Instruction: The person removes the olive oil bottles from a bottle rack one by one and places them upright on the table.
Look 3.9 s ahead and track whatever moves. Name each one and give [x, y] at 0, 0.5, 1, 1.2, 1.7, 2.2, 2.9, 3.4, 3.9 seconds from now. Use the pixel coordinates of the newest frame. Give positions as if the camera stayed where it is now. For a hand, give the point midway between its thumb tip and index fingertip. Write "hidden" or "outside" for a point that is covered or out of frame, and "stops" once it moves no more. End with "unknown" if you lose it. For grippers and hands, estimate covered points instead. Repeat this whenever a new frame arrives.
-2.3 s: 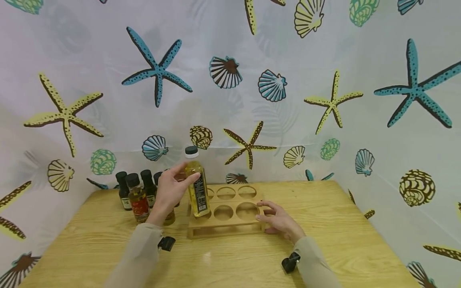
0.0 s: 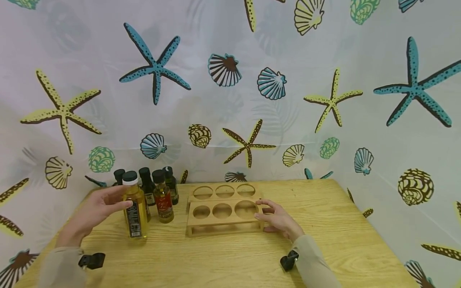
yellow olive oil bottle with black label: [135, 210] [125, 209] [114, 208] [112, 207] [109, 203] stops
left hand: [130, 188] [119, 188] [110, 187] [108, 187] [104, 185] [103, 184] [105, 182] [101, 182] [99, 179]

